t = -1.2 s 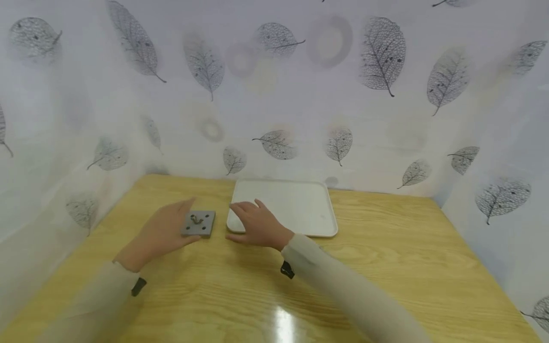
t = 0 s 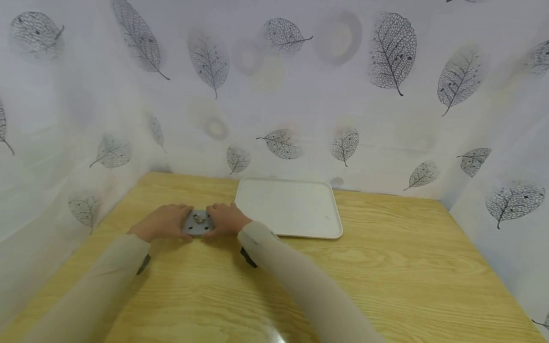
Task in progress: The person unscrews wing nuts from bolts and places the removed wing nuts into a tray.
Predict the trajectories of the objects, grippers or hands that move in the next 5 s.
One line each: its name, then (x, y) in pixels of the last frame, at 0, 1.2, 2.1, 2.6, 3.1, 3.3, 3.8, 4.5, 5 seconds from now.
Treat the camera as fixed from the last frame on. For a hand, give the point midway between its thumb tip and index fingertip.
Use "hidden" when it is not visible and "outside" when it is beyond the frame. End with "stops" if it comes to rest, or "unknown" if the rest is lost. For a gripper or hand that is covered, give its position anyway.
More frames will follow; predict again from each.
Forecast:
gray square plate with bolt: (198, 223) (198, 222) (227, 201) (260, 206) (288, 216) (294, 219) (300, 229) (297, 217) (296, 202)
metal wing nut: (199, 219) (198, 218) (226, 198) (259, 203) (288, 213) (294, 215) (300, 225) (300, 215) (303, 200)
left hand: (192, 224) (192, 225) (216, 209) (249, 211) (276, 218) (282, 221) (288, 231) (290, 212) (289, 196)
right hand: (204, 226) (208, 229) (234, 209) (266, 211) (294, 220) (300, 222) (305, 233) (301, 222) (295, 208)

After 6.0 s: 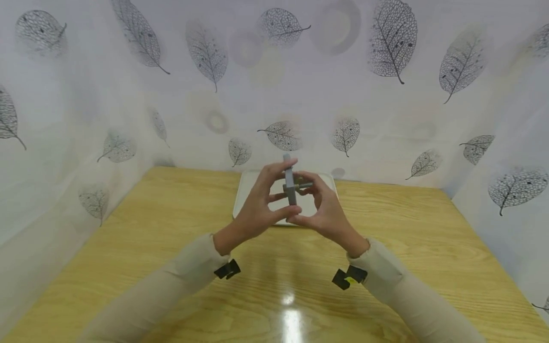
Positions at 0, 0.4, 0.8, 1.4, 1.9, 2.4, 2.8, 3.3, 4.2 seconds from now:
gray square plate with bolt: (290, 185) (291, 191) (292, 196) (289, 205) (283, 212) (285, 218) stops
metal wing nut: (298, 187) (300, 193) (299, 198) (297, 205) (291, 213) (294, 218) stops
left hand: (296, 184) (300, 192) (301, 199) (298, 207) (291, 214) (293, 220) stops
right hand: (288, 195) (290, 200) (289, 204) (298, 207) (297, 216) (290, 221) stops

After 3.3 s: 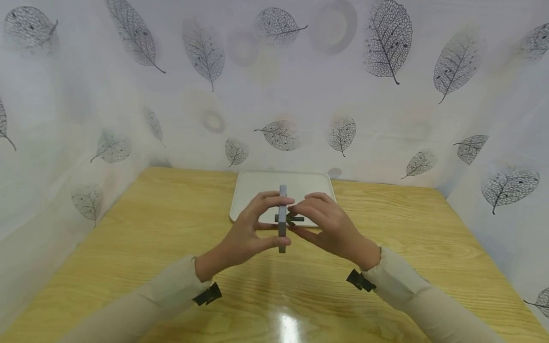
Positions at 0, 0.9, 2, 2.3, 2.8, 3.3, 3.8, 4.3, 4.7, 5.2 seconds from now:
left hand: (292, 220) (291, 218) (292, 220) (295, 224) (294, 224) (293, 224) (294, 224) (293, 224) (294, 225) (296, 231)

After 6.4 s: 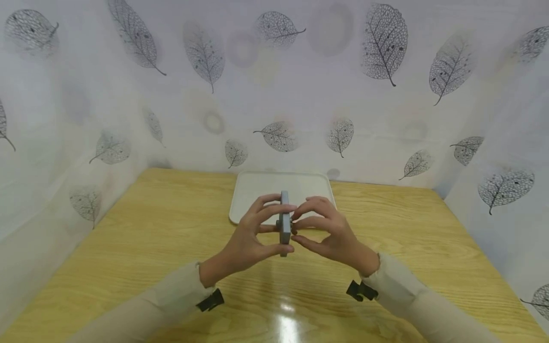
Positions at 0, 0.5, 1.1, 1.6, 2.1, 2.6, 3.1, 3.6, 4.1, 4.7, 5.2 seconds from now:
right hand: (293, 233) (294, 221) (297, 232) (292, 224) (294, 223) (297, 229) (291, 221) (294, 223) (298, 228) (295, 220) (298, 229)

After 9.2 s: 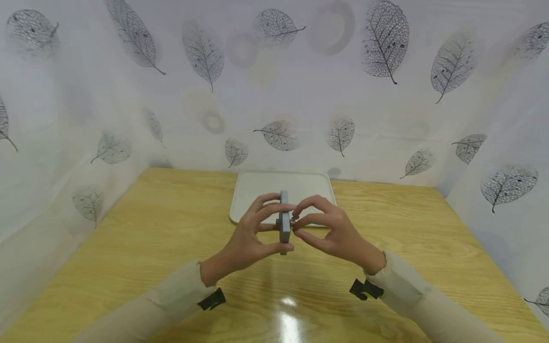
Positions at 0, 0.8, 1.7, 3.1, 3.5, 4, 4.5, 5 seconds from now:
right hand: (295, 233) (292, 223) (292, 221) (290, 226) (291, 229) (297, 219) (293, 226) (294, 228)

